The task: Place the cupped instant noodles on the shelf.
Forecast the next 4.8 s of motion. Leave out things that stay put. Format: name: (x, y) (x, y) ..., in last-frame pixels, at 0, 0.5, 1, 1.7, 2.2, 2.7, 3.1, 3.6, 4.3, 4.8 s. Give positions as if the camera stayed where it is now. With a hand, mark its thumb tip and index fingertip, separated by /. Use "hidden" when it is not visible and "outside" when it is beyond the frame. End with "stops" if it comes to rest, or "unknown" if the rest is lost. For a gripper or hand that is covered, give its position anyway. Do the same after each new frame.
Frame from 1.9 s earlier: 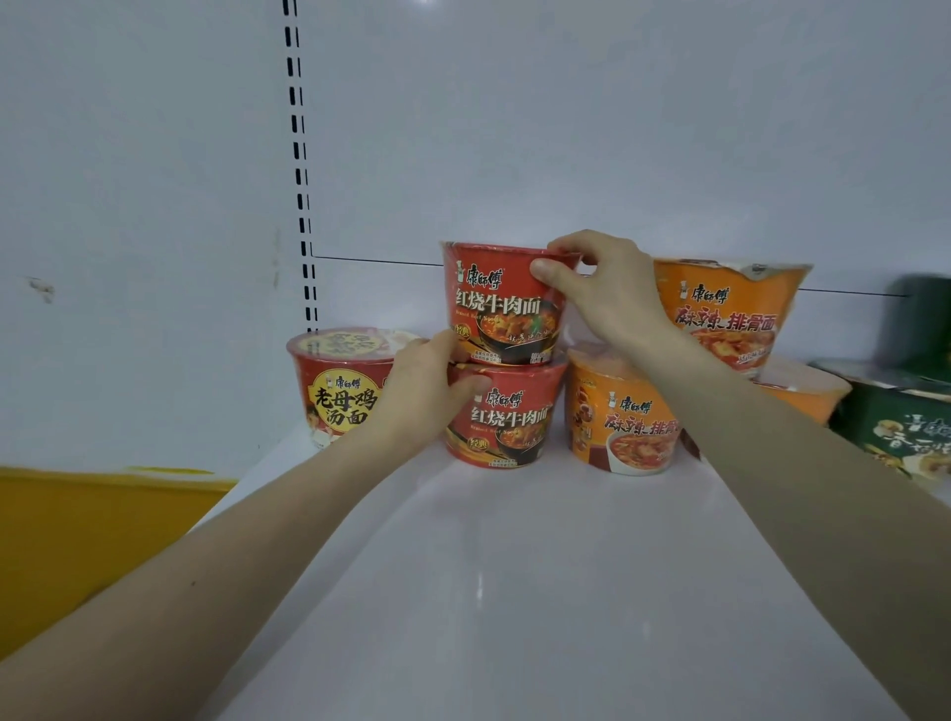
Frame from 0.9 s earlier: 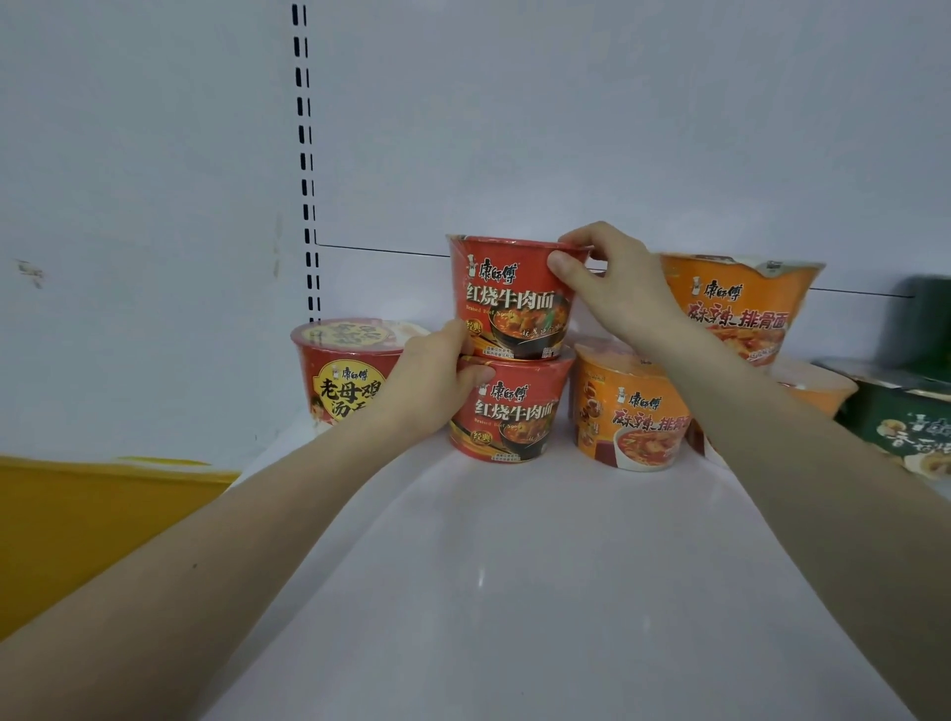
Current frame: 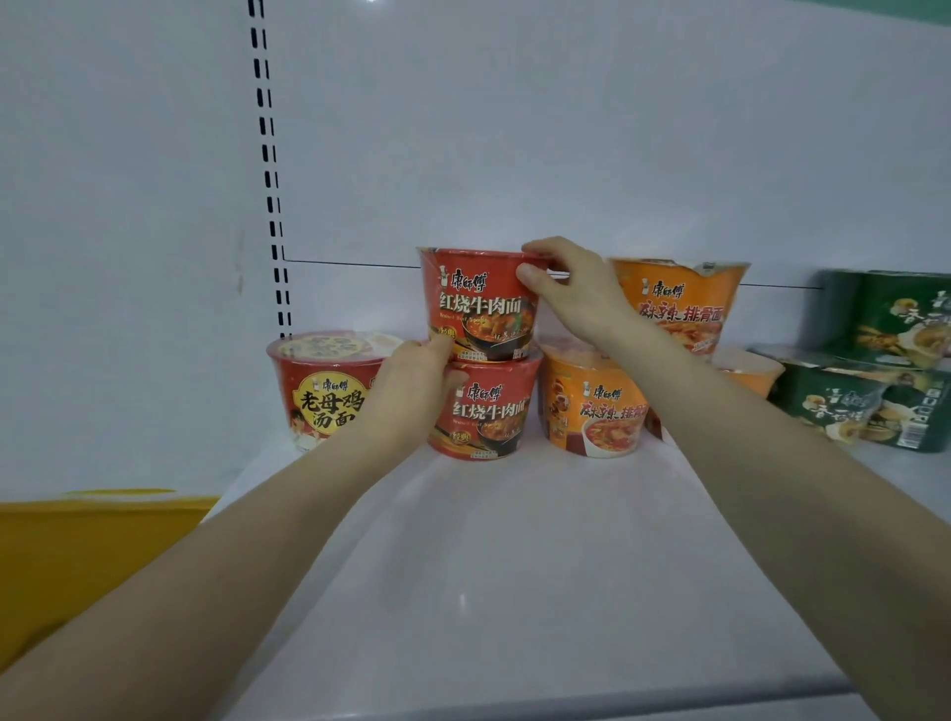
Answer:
red noodle cup: (483, 407) (483, 408) (521, 391) stops
orange noodle cup with lifted lid tab: (679, 305) (679, 305) (679, 305) (679, 305) (692, 309) (683, 308) (683, 310) (683, 309) (694, 311) (707, 287)
orange noodle cup: (594, 401) (594, 401) (594, 401) (594, 401) (611, 406) (625, 406) (641, 402) stops
orange noodle cup: (743, 378) (743, 378) (743, 378) (743, 378) (743, 378) (743, 378) (743, 378) (743, 378) (738, 407) (737, 405)
left hand: (463, 364)/(450, 357) (452, 362)/(444, 350) (627, 438)/(600, 419) (614, 413)/(592, 402) (621, 377)/(615, 364) (620, 374)/(619, 362) (677, 423)/(656, 413) (717, 496)/(672, 497) (700, 296)/(681, 237) (699, 259)/(686, 229)
right hand: (521, 263)/(522, 242) (528, 263)/(537, 232) (689, 238)/(682, 224) (708, 280)/(710, 238) (722, 273)/(718, 249) (713, 271)/(709, 249) (715, 274)/(710, 250) (752, 303)/(755, 267) (732, 381)/(717, 359) (761, 380)/(732, 359)

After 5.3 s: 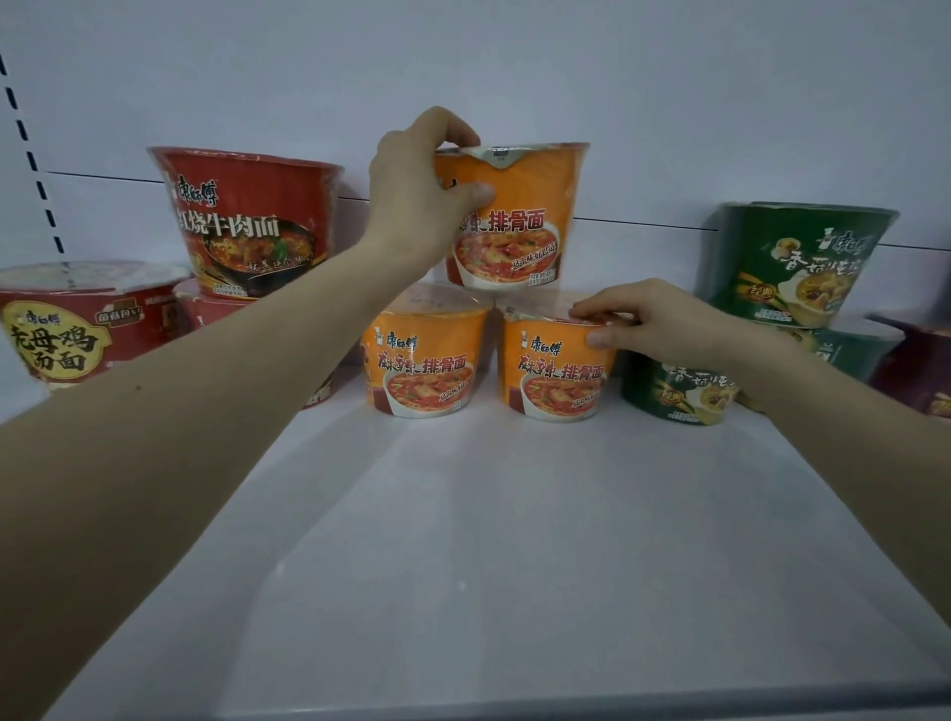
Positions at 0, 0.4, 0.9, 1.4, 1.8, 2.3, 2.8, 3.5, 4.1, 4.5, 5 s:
orange noodle cup with lifted lid tab: (510, 217) (513, 222) (515, 217) (515, 211) (510, 233) (500, 245) stops
green noodle cup: (682, 378) (682, 378) (682, 378) (682, 378) (682, 378) (682, 378) (682, 378) (682, 378) (682, 378) (696, 373) (718, 373)
left hand: (485, 175)/(470, 136) (492, 177)/(475, 134) (492, 169)/(478, 126) (493, 158)/(480, 113) (538, 376)/(523, 342) (535, 530)/(521, 485) (563, 541)/(499, 512) outside/(930, 616) (751, 361)/(733, 331) (723, 345)/(720, 317) (740, 337)/(735, 321)
right hand: (583, 330)/(564, 307) (579, 328)/(565, 303) (573, 303)/(583, 261) (542, 176)/(582, 115) (536, 195)/(578, 152) (523, 210)/(564, 166) (574, 197)/(595, 168) outside (873, 250)/(910, 179) (863, 235)/(885, 198) (863, 220)/(878, 193)

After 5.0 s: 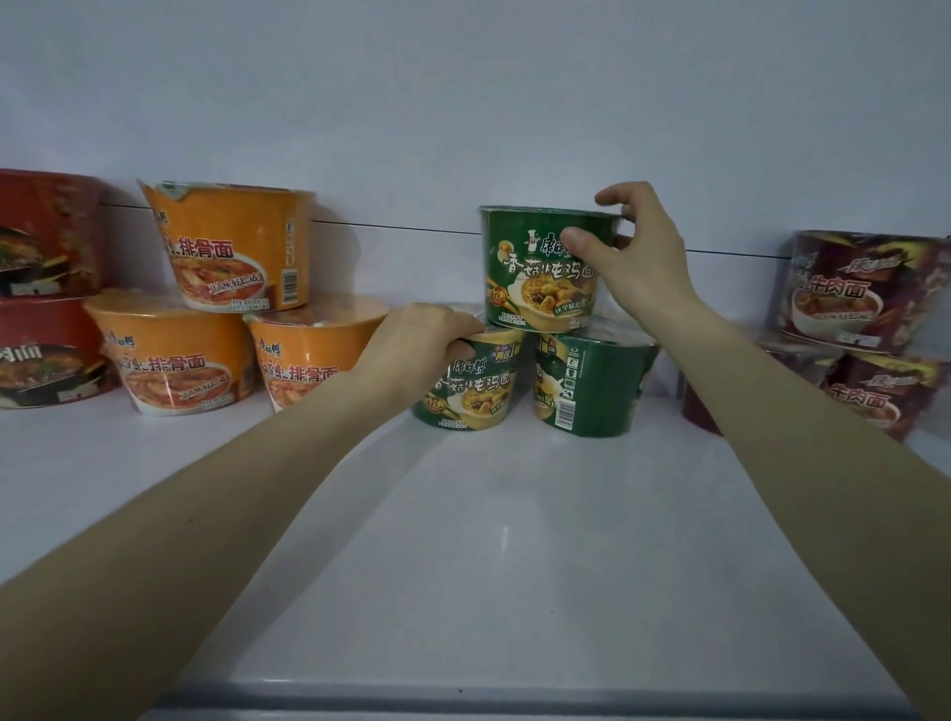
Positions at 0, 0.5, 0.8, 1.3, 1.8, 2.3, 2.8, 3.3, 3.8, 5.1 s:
green noodle cup: (545, 269) (543, 265) (530, 247) (515, 235) (521, 229) (529, 221) (530, 219) (536, 214) (520, 212) (540, 205)
green noodle cup: (591, 382) (591, 382) (591, 382) (593, 382) (612, 384) (612, 385) (593, 380) stops
left hand: (469, 340)/(482, 325) (496, 330)/(465, 262) (547, 266)/(449, 182) (529, 251)/(445, 176) (534, 244)/(453, 172) (541, 237)/(460, 166) (540, 233)/(459, 162) (549, 233)/(467, 163) (535, 228)/(454, 163) (555, 219)/(477, 154)
right hand: (569, 222)/(594, 196) (572, 217)/(585, 200) (583, 196)/(592, 176) (578, 329)/(578, 309) (619, 351)/(608, 329) (627, 353)/(614, 336) (621, 348)/(605, 330) (614, 343)/(598, 327) (616, 351)/(619, 340) (607, 342)/(602, 321)

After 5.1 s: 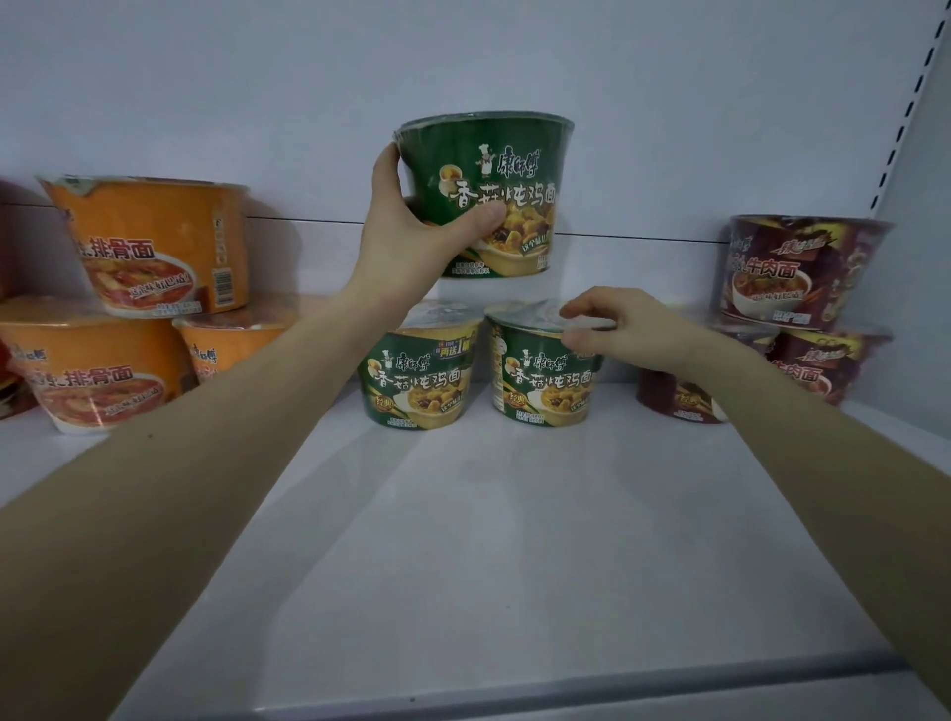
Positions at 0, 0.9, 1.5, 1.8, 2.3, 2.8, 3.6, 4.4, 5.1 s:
green noodle cup: (483, 195) (496, 237) (487, 262) (487, 262) (477, 259) stops
maroon noodle cup: (799, 272) (799, 272) (799, 272) (799, 272) (799, 272) (810, 271) (823, 258) (788, 229) (801, 226)
maroon noodle cup: (694, 378) (694, 378) (694, 378) (694, 378) (694, 378) (718, 371) (731, 367) stops
left hand: (496, 208)/(415, 142) (511, 355)/(508, 333) (546, 522)/(561, 483) (553, 528)/(556, 492) (747, 537)/(703, 498) (732, 342)/(715, 307) (759, 332)/(726, 290) (812, 239)/(751, 200) (827, 240)/(760, 198)
right hand: (558, 332)/(553, 310) (522, 203)/(553, 171) (504, 234)/(534, 195) (511, 228)/(567, 186) (781, 229)/(784, 215) (822, 251)/(863, 194) (834, 240)/(855, 207) (828, 323)/(844, 329) (838, 326)/(847, 324)

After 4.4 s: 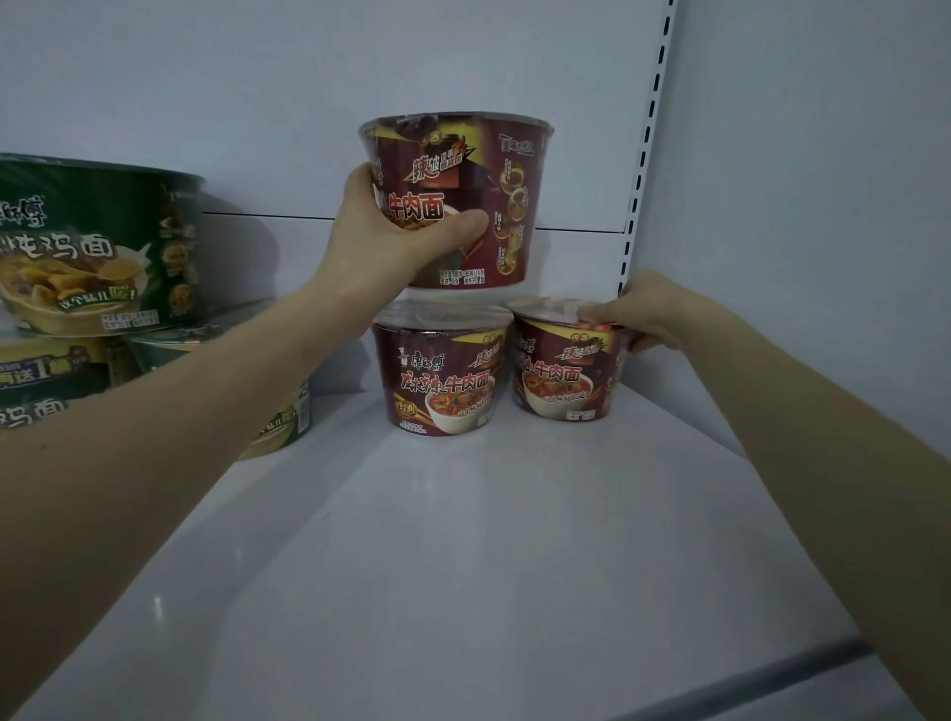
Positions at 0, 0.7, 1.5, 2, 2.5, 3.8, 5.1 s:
maroon noodle cup: (458, 202) (471, 199) (478, 196) (495, 190) (501, 204) (532, 248) (513, 253)
left hand: (479, 213)/(416, 166) (492, 214)/(429, 164) (498, 211)/(434, 164) (510, 207)/(450, 163) (534, 221)/(458, 172) (586, 541)/(572, 491) (587, 530)/(536, 518)
right hand: (577, 313)/(599, 318) (586, 315)/(604, 313) (583, 311)/(601, 316) (580, 315)/(598, 312) (615, 155)/(610, 167) (537, 191)/(579, 175) (544, 177)/(592, 155)

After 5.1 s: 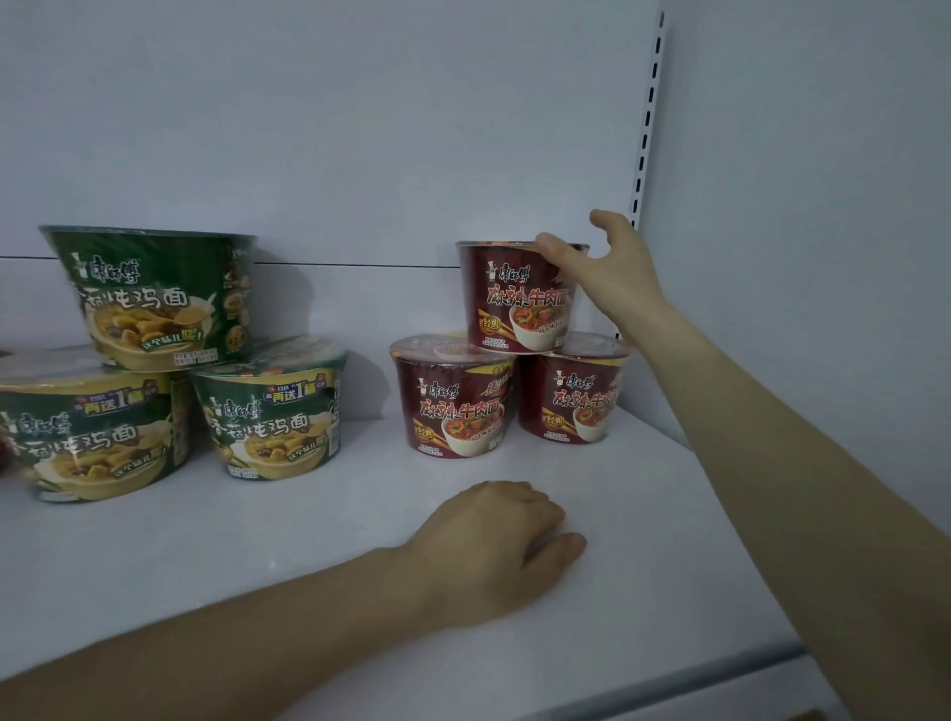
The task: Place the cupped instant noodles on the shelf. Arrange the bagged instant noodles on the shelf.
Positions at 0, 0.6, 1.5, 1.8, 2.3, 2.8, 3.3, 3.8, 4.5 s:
maroon noodle cup: (519, 296) (392, 328) hidden hidden hidden hidden hidden hidden hidden
right hand: (544, 233)/(586, 211) (275, 396)/(304, 402) outside outside outside outside outside outside outside

